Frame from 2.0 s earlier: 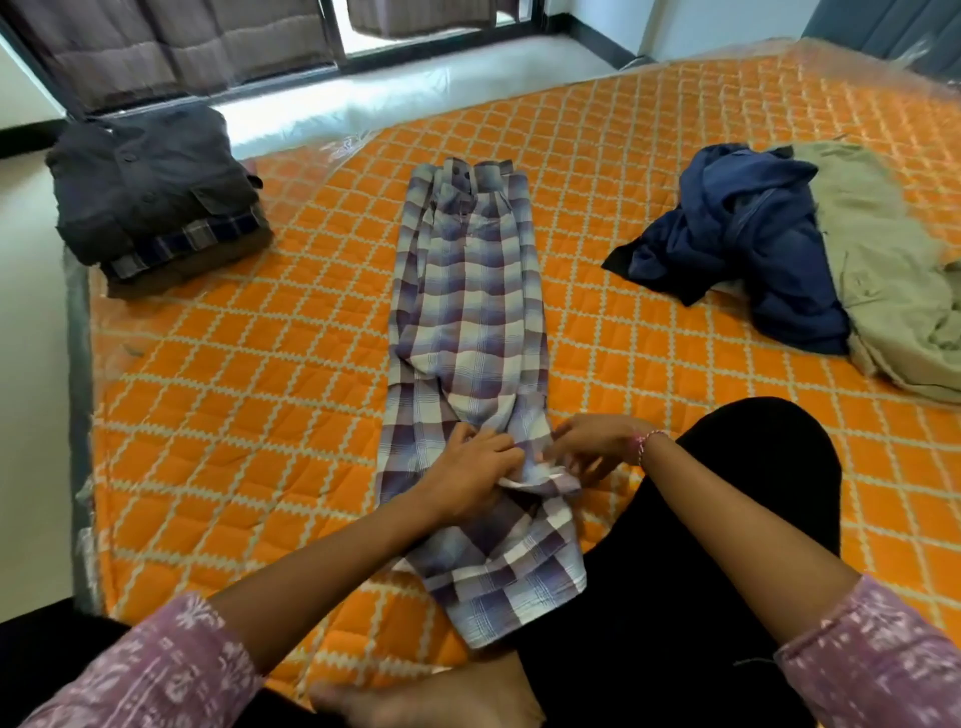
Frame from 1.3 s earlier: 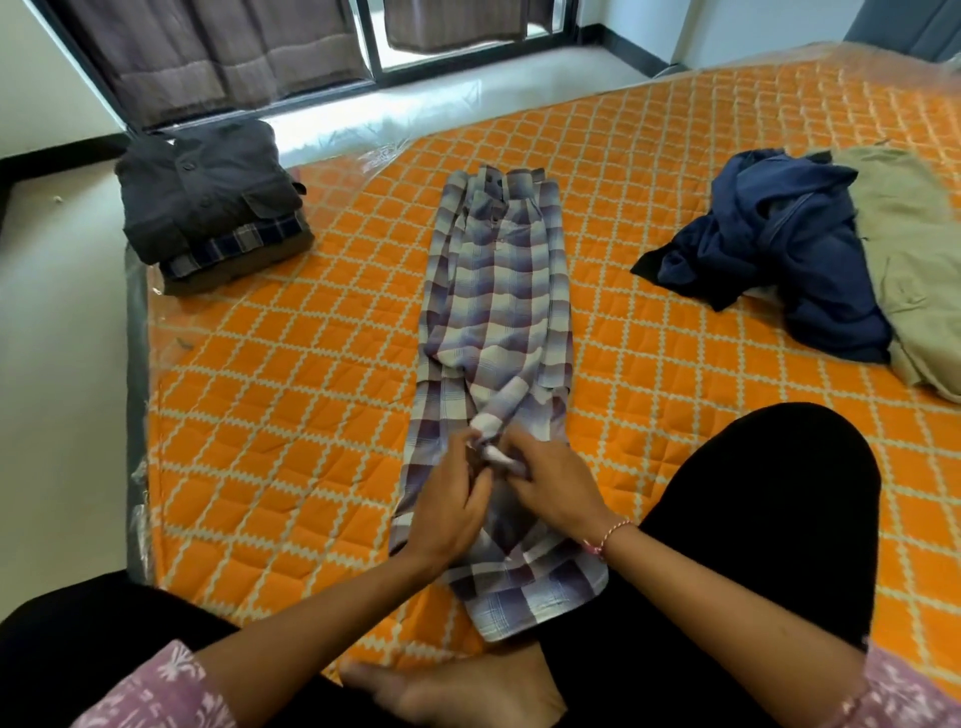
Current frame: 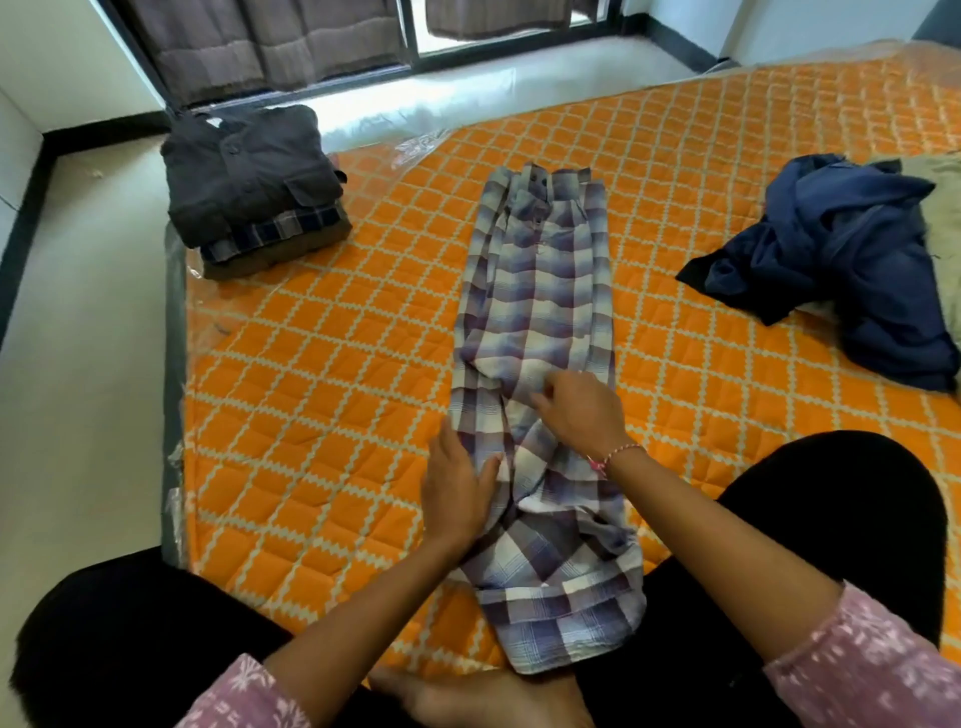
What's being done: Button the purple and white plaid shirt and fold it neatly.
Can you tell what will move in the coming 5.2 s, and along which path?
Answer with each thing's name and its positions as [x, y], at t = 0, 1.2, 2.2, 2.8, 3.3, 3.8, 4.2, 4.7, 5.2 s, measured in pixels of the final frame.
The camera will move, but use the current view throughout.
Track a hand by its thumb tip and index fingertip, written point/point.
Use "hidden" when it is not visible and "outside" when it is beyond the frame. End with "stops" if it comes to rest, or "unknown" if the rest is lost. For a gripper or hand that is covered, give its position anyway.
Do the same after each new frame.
purple and white plaid shirt: [536, 405] [531, 411] [534, 380] [537, 322] [539, 289] [532, 311] [531, 366] [531, 377] [531, 412]
left hand: [496, 450]/[469, 431] [487, 351]/[481, 349] [517, 362]/[486, 323] [521, 229]/[478, 191] [527, 174]/[518, 169] [495, 229]/[495, 209] [461, 310]/[476, 312] [503, 357]/[509, 316] [470, 441]/[516, 388]
right hand: [538, 392]/[550, 396] [555, 446]/[556, 457] [535, 437]/[550, 396] [569, 212]/[622, 196] [580, 165]/[583, 160] [604, 241]/[588, 221] [594, 347]/[575, 326] [549, 346]/[547, 316] [567, 482]/[536, 408]

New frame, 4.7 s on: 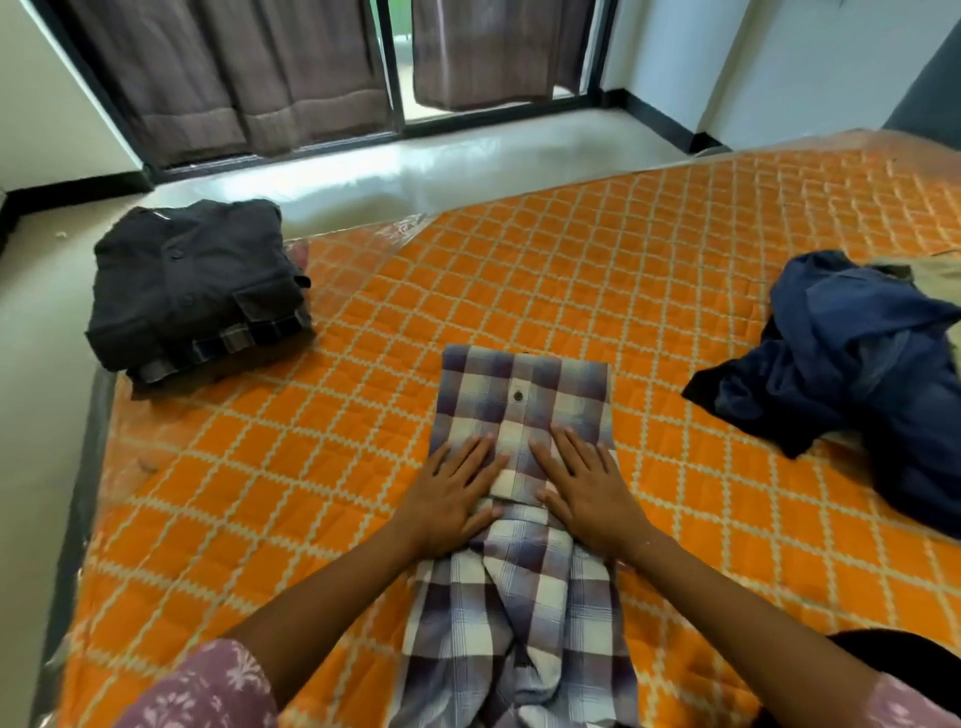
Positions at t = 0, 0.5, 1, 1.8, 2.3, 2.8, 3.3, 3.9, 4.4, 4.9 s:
purple and white plaid shirt: [521, 533] [523, 592] [551, 505] [545, 500] [568, 497] [529, 498] [528, 496] [557, 512] [356, 366] [176, 253]
left hand: [488, 507]/[495, 451] [446, 625]/[504, 553] [472, 445]/[476, 485] [576, 407]/[544, 398] [621, 376]/[606, 390] [563, 363]/[550, 361] [495, 401]/[483, 391] [490, 492]/[487, 483] [255, 332]/[254, 319] [116, 246]/[100, 264]
right hand: [543, 497]/[539, 450] [572, 708]/[528, 584] [581, 487]/[585, 509] [611, 497]/[615, 507] [644, 482]/[634, 513] [538, 477]/[567, 431] [584, 436]/[618, 402] [619, 493]/[605, 478] [405, 314]/[399, 307] [239, 230]/[253, 241]

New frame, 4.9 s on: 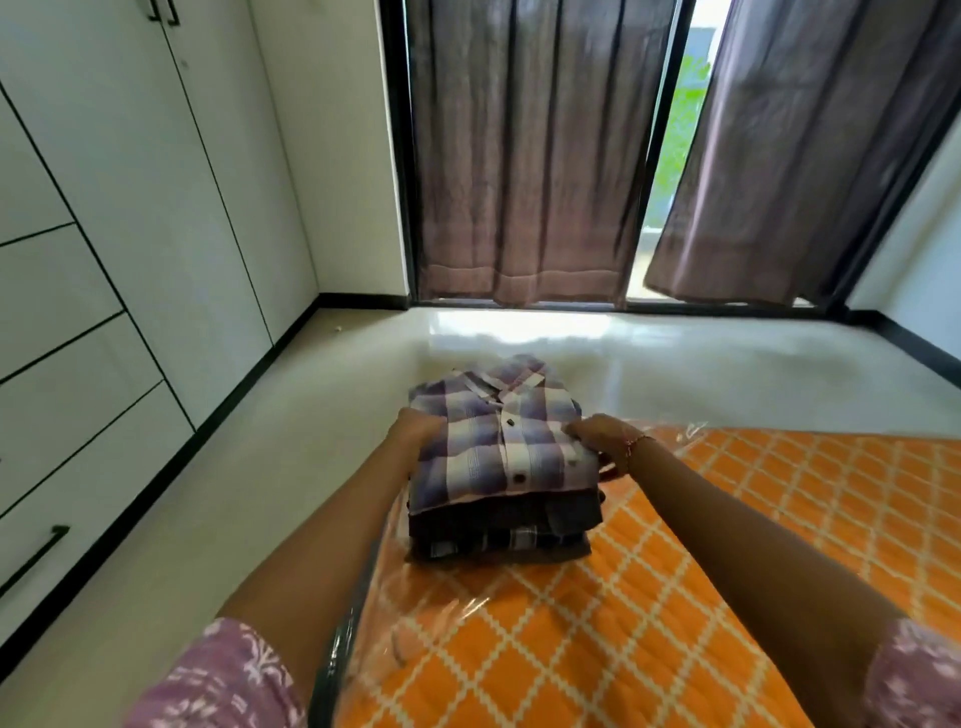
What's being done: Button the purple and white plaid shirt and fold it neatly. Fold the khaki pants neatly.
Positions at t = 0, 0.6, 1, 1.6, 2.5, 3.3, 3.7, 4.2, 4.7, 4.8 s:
purple and white plaid shirt: [499, 435] [526, 510] stops
left hand: [456, 416]/[427, 420] [562, 532]/[542, 488] outside outside unknown
right hand: [560, 430]/[562, 439] [690, 559]/[703, 514] outside outside unknown

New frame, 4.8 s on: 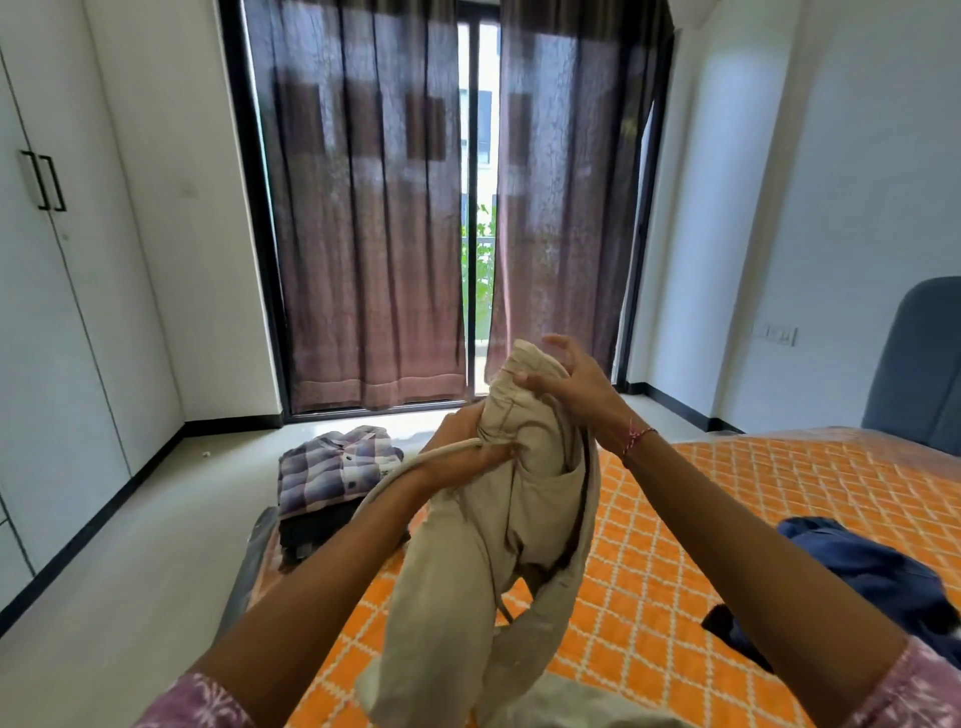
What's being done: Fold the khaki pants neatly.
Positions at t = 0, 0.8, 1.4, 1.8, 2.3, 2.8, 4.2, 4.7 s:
khaki pants: [480, 555] [494, 592] [499, 585] [527, 588] [525, 576] [535, 555] [551, 522] [590, 484]
left hand: [528, 448]/[518, 416] [489, 509]/[495, 441] [512, 512]/[495, 476] [435, 550]/[412, 562] [418, 478]/[418, 470] [466, 395]/[461, 404] [528, 406]/[523, 421] [549, 418]/[551, 404]
right hand: [517, 377]/[523, 348] [542, 392]/[528, 392] [565, 386]/[547, 382] [649, 413]/[630, 401] [659, 415]/[666, 435] [608, 401]/[619, 384] [603, 376]/[596, 367] [662, 318]/[648, 322]

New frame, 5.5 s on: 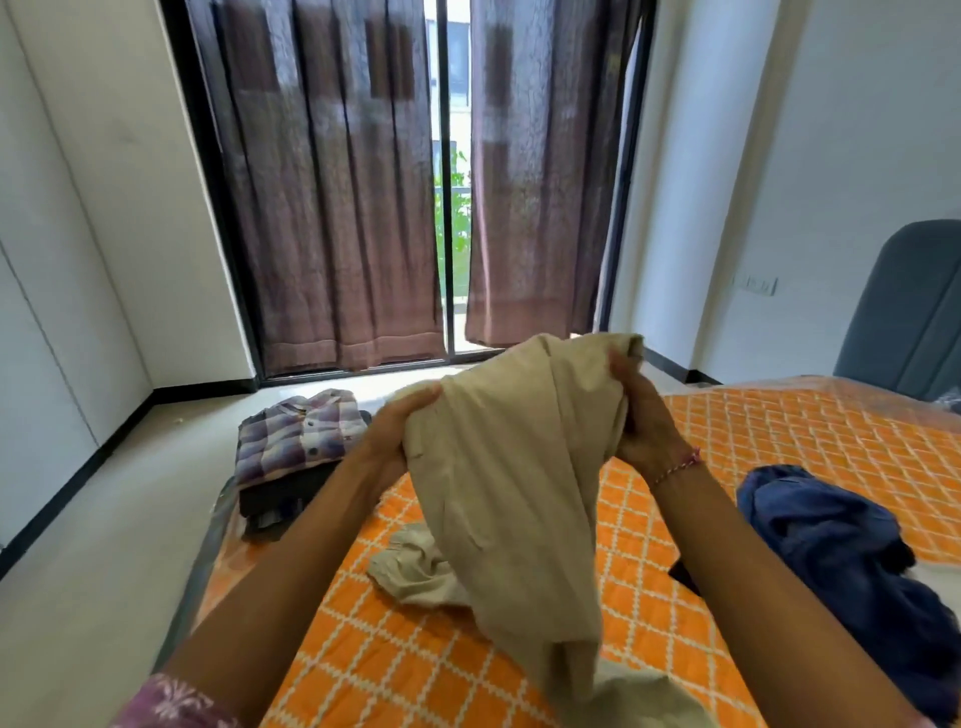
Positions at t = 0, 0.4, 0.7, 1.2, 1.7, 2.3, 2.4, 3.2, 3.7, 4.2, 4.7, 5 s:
khaki pants: [518, 495] [468, 505] [455, 500] [477, 471] [518, 472] [511, 420] [507, 417] [527, 437] [541, 438] [525, 454] [529, 451] [531, 445]
left hand: [437, 382]/[460, 393] [437, 360]/[433, 367] [420, 358]/[425, 362] [373, 372]/[411, 391] [439, 335]/[458, 346] [463, 246]/[455, 249] [464, 245]/[461, 235] [494, 268]/[490, 283] [486, 304]/[478, 290] [480, 292]/[481, 285] [468, 327]/[464, 314] [456, 284]/[443, 289]
right hand: [611, 344]/[571, 361] [569, 398]/[564, 416] [532, 405]/[524, 413] [551, 337]/[544, 339] [585, 331]/[638, 321] [590, 263]/[609, 262] [596, 251]/[626, 232] [605, 273]/[590, 270] [605, 274]/[598, 272] [598, 295]/[589, 283] [593, 306]/[579, 293] [584, 287]/[578, 295]

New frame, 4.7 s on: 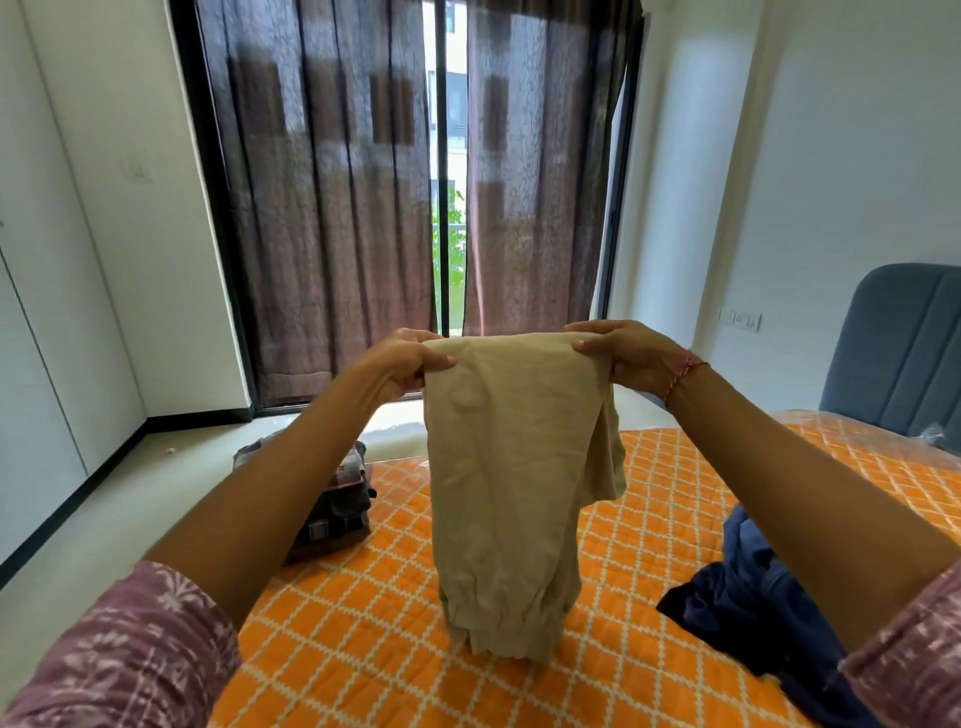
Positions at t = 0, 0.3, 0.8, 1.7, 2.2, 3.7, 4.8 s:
khaki pants: [514, 480] [515, 474] [518, 480] [466, 526] [455, 501] [491, 635] [504, 678]
left hand: [457, 362]/[454, 350] [447, 322]/[435, 326] [503, 351]/[463, 311] [456, 348]/[460, 361] [403, 329]/[398, 336] outside [481, 599]/[475, 594]
right hand: [573, 344]/[561, 331] [563, 326]/[558, 333] [548, 325]/[544, 335] [532, 396]/[533, 393] [511, 343]/[508, 337] outside [534, 581]/[532, 580]

